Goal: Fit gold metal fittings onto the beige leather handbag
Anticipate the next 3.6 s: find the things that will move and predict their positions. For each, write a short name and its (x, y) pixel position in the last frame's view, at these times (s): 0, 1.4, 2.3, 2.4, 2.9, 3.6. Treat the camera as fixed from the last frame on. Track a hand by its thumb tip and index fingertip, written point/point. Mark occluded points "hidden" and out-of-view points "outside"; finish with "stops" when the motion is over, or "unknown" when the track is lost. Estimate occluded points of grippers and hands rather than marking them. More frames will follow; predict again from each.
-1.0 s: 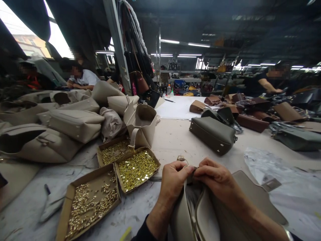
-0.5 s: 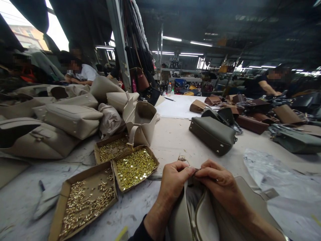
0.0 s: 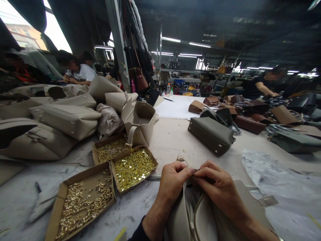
beige leather handbag with open flap: (207, 214) (209, 216) (211, 218) (209, 217) (210, 219) (214, 221)
left hand: (194, 169)/(192, 174) (191, 168)/(192, 170) (189, 172)/(193, 170) (190, 172)/(192, 169) (190, 170)/(191, 166) (190, 173)/(193, 168)
right hand: (195, 175)/(194, 181) (194, 172)/(198, 173) (204, 189)/(198, 183) (203, 194)/(195, 182) (200, 198)/(191, 190) (199, 175)/(196, 172)

